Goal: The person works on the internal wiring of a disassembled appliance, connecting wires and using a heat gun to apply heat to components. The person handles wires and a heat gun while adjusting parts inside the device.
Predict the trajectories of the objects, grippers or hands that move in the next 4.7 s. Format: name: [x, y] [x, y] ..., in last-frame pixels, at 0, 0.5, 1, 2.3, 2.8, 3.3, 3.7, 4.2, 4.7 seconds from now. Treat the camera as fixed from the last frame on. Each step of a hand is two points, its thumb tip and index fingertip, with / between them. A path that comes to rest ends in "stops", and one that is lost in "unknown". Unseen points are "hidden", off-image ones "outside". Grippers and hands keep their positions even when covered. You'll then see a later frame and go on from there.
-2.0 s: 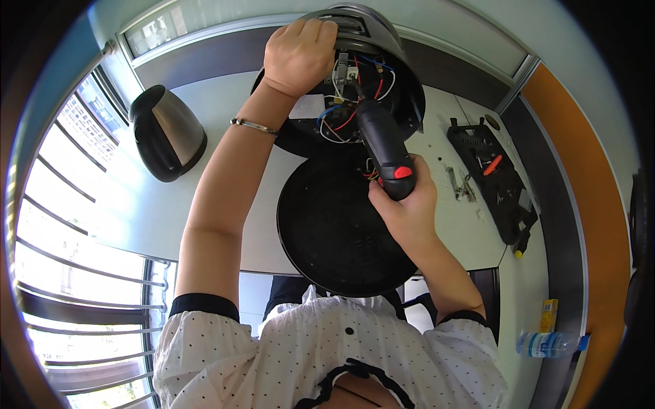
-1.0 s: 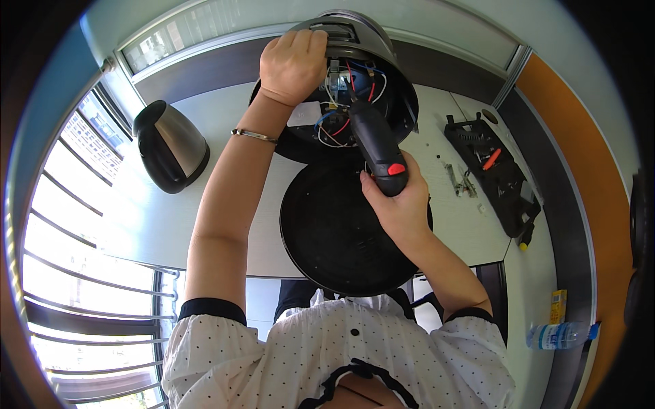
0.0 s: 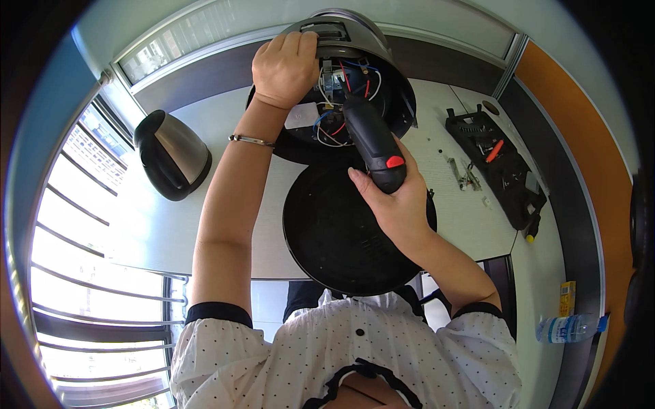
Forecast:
right hand: [353, 174]/[385, 139] [361, 178]/[385, 143] [363, 180]/[384, 143] [363, 175]/[380, 158] [353, 175]/[386, 140] [352, 175]/[381, 139] [350, 173]/[382, 139] [349, 171]/[374, 144] [348, 173]/[369, 150]

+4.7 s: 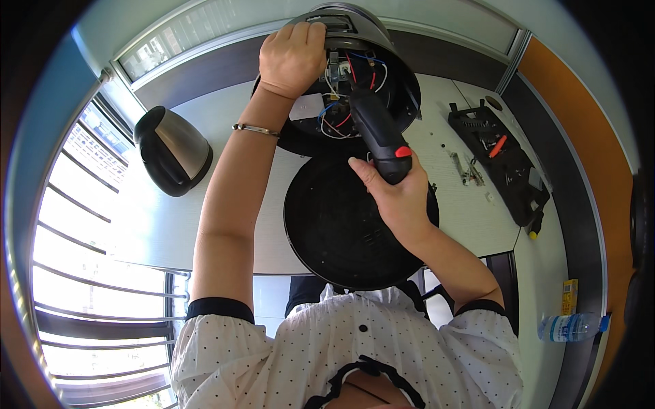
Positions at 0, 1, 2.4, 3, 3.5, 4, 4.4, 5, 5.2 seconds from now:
black and red cordless screwdriver: [380, 134] [373, 137] [377, 135] [480, 154] [452, 180] [442, 172] [444, 171] hidden hidden
right hand: [351, 166]/[373, 143] [349, 169]/[389, 131] [358, 166]/[386, 131] [470, 184]/[491, 153] [451, 201]/[462, 172] [439, 202]/[457, 164] [448, 167]/[453, 145] [359, 76]/[352, 72] [356, 75]/[348, 72]

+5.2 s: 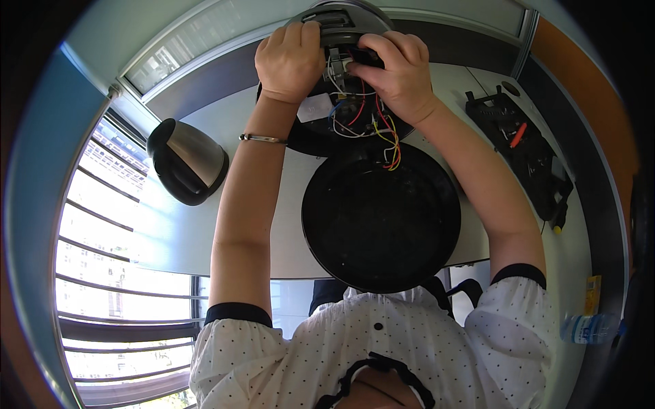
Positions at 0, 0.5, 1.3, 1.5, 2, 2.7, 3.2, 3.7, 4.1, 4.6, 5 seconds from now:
left hand: [309, 39]/[315, 27] [310, 39]/[315, 27] [312, 41]/[318, 28] [311, 41]/[318, 28] [313, 37]/[314, 30] [314, 36]/[312, 34] [319, 39]/[320, 26] [327, 82]/[317, 26] [318, 63]/[319, 27] stops
right hand: [361, 71]/[352, 68] [353, 65]/[364, 19] [354, 63]/[364, 24] [353, 64]/[364, 25] [352, 67]/[359, 21] [353, 79]/[344, 20] [354, 75]/[354, 21] [349, 74]/[353, 22] [352, 73]/[360, 21] [349, 76]/[355, 24] [360, 67]/[358, 22]

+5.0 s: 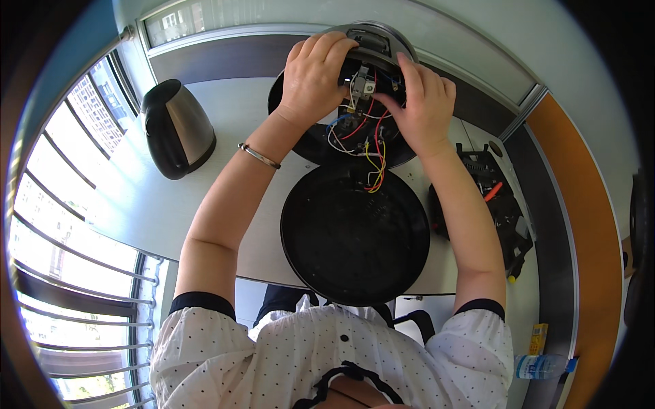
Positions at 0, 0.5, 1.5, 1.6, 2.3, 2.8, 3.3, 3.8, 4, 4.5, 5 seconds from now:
left hand: [343, 79]/[356, 44] [345, 78]/[358, 44] [344, 76]/[361, 43] [344, 77]/[360, 43] [343, 76]/[358, 41] [342, 74]/[355, 40] [346, 72]/[351, 40] [353, 81]/[352, 41] [352, 82]/[350, 40] [347, 84]/[343, 40] [345, 77]/[351, 40]
right hand: [380, 94]/[399, 55] [380, 93]/[401, 53] [373, 89]/[400, 56] [372, 90]/[400, 53] [366, 93]/[398, 54] [366, 90]/[396, 55] [376, 94]/[393, 57] [376, 90]/[395, 57] [382, 103]/[404, 72] [380, 91]/[410, 46] [359, 84]/[349, 31]

